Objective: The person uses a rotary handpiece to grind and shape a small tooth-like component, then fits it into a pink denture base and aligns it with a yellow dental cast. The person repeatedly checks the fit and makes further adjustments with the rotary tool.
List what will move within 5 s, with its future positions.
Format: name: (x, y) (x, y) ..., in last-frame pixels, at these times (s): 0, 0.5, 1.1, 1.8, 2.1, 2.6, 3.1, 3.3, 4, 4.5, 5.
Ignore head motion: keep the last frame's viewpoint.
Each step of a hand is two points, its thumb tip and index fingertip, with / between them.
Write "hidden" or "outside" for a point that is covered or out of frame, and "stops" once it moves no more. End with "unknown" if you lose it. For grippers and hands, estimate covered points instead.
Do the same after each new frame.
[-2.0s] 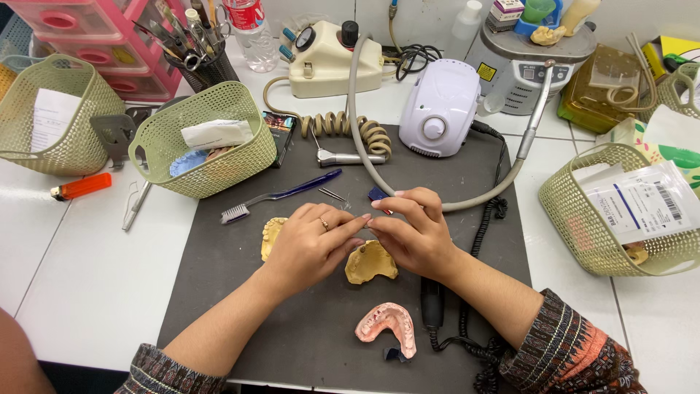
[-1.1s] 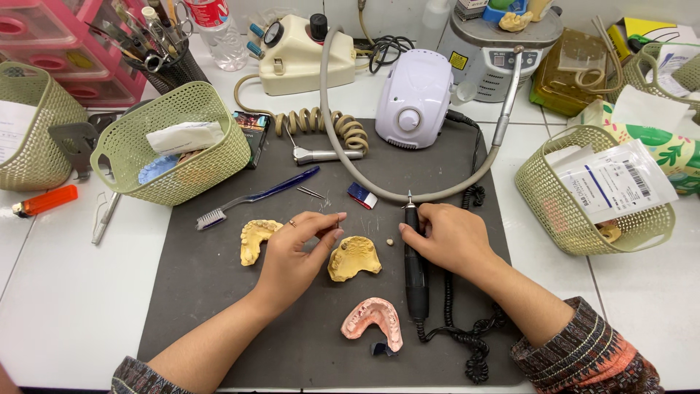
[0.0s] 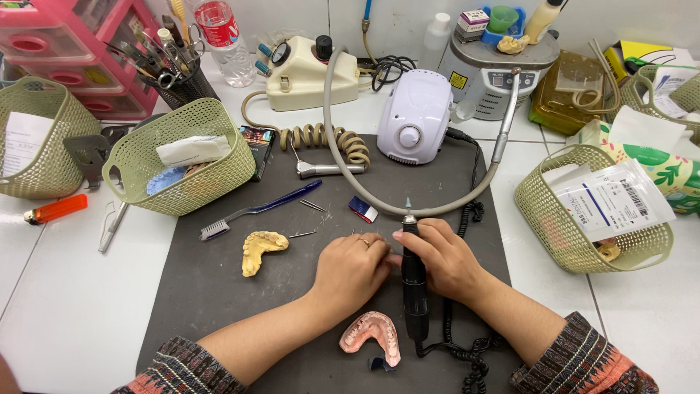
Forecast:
black rotary handpiece: (413, 287) (469, 299) (462, 318) stops
small tooth crown: (384, 247) (383, 243) (384, 255) (390, 260) stops
left hand: (387, 261)/(384, 250) (378, 252)/(385, 236) (382, 264)/(384, 248) (388, 270)/(380, 260) stops
right hand: (396, 258)/(399, 231) (430, 286)/(425, 243) (421, 296)/(425, 276) (424, 298)/(424, 279) (423, 296)/(424, 277) (421, 296)/(423, 277) (422, 299)/(422, 278) stops

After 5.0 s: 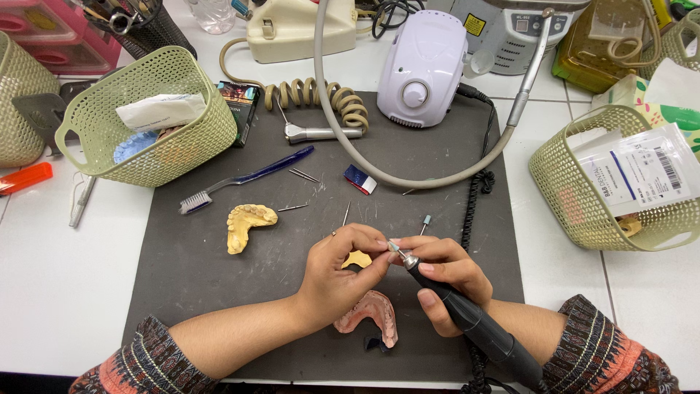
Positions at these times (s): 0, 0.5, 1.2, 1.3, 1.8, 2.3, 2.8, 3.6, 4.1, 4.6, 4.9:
left hand: (390, 259)/(380, 249) (391, 260)/(378, 251) (390, 258)/(380, 247) (391, 260)/(380, 249) (381, 246)/(385, 234) (384, 246)/(394, 239) stops

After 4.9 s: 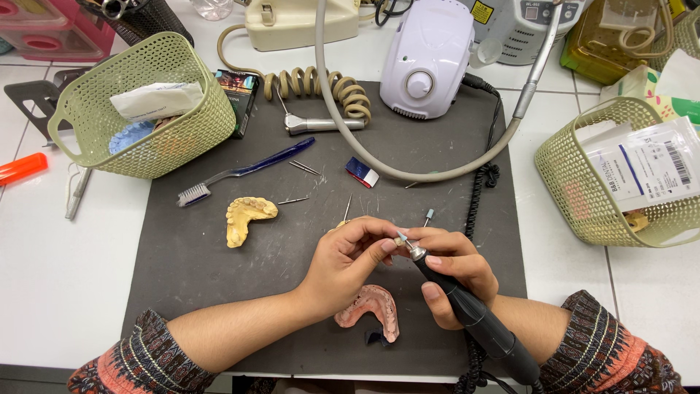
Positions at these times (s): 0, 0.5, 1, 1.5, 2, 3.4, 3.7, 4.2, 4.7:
black rotary handpiece: (472, 312) (471, 315) (472, 311) (472, 311) (472, 310) (474, 309) (473, 310) (473, 291) (435, 273)
small tooth crown: (398, 241) (396, 240) (398, 239) (396, 239) (395, 238) (394, 236) (396, 235) (395, 232) (348, 174)
left hand: (390, 244)/(399, 237) (389, 244)/(400, 236) (390, 243)/(399, 236) (389, 244)/(398, 238) (386, 241)/(397, 234) (387, 241)/(397, 231) (387, 242)/(392, 232) (386, 239)/(391, 228) (347, 184)/(345, 168)
right hand: (428, 283)/(435, 260) (424, 287)/(431, 262) (426, 282)/(433, 259) (426, 283)/(432, 260) (425, 281)/(431, 259) (429, 276)/(437, 252) (427, 279)/(435, 256) (428, 253)/(435, 231) (414, 231)/(393, 215)

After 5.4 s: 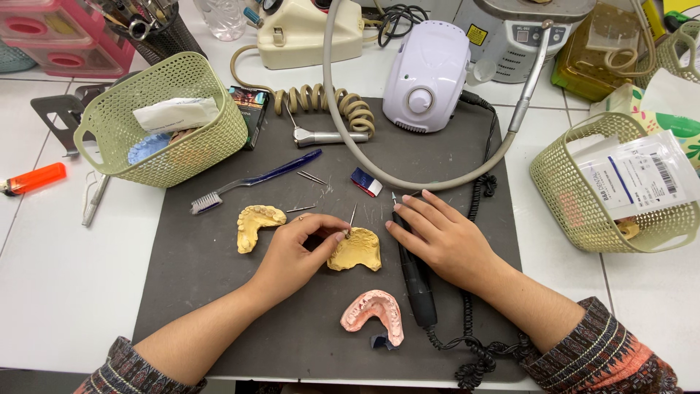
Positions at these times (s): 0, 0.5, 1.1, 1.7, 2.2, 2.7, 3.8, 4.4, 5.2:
small tooth crown: (346, 232) (348, 234) (348, 234) (353, 254) (357, 271) hidden (341, 232) (345, 239) (346, 233)
pink dental cast: (374, 311) (374, 311) (374, 311) (370, 308) (372, 311) (372, 308) (371, 308) (370, 309) (400, 253)
left hand: (339, 238)/(346, 227) (342, 239)/(348, 227) (342, 242)/(346, 231) (344, 241)/(338, 234) (345, 244)/(339, 237) (339, 287)/(352, 272) (344, 239)/(340, 219) (349, 244)/(342, 234) (347, 236)/(338, 234)
right hand: (411, 239)/(390, 222) (410, 238)/(389, 221) (413, 263)/(396, 253) (376, 322)/(381, 293) (385, 320)/(374, 291) (381, 319)/(375, 289) (380, 319)/(373, 291) (379, 320)/(372, 292) (417, 263)/(427, 239)

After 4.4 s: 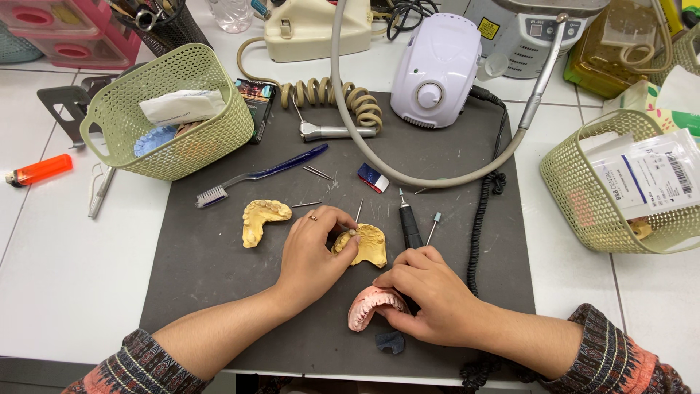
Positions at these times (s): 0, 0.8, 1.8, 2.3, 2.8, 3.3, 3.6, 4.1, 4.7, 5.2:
pink dental cast: (376, 304) (408, 248) (418, 211) (413, 208) (410, 201) (442, 209) (449, 220) (438, 212) (433, 211) (390, 243)
blue and white articulating paper: (373, 177) (373, 177) (373, 177) (373, 177) (366, 172) (360, 206) (319, 227) (369, 223) (362, 232) (359, 232)
left hand: (356, 239)/(349, 229) (354, 230)/(345, 229) (333, 223)/(340, 210) (353, 199)/(357, 177) (355, 166)/(353, 163) (354, 199)/(366, 195) (327, 211)/(342, 205) (350, 219)/(355, 207) (344, 234)/(344, 225) (340, 235)/(342, 228)
right hand: (385, 315)/(378, 287) (424, 259)/(435, 235) (430, 219)/(434, 196) (436, 207)/(429, 188) (444, 203)/(430, 184) (464, 194)/(431, 195) (463, 193)/(427, 211) (461, 201)/(416, 202) (461, 207)/(415, 197) (387, 271)/(390, 219)

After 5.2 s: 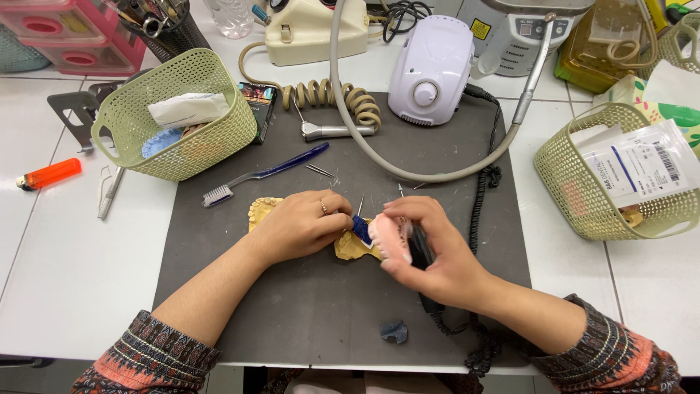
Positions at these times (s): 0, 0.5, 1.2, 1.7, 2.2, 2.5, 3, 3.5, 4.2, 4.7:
pink dental cast: (392, 239) (364, 237) (362, 238) (378, 223) (371, 233) (370, 234) (377, 232) (377, 245) (386, 250) (361, 227)
yellow full-palate dental cast: (354, 245) (354, 245) (354, 245) (354, 245) (354, 245) (354, 245) (364, 239) (377, 226) (413, 225) (390, 214)
blue and white articulating paper: (361, 230) (355, 219) (350, 216) (354, 215) (358, 215) (358, 215) (368, 212) (368, 223) (384, 234) (366, 227)
left hand: (342, 233)/(343, 226) (343, 231)/(340, 223) (342, 230)/(340, 222) (344, 230)/(342, 224) (346, 228)/(346, 221) (344, 242)/(350, 215) (358, 251)/(364, 213) (362, 271)/(359, 209) (368, 274)/(340, 202) (360, 247)/(357, 200)
right hand: (389, 266)/(391, 215) (349, 275)/(367, 215) (350, 267)/(355, 213) (365, 233)/(377, 204) (356, 246)/(373, 215) (357, 248)/(375, 217) (365, 244)/(384, 212) (380, 267)/(403, 213) (379, 264)/(415, 216) (387, 247)/(392, 199)

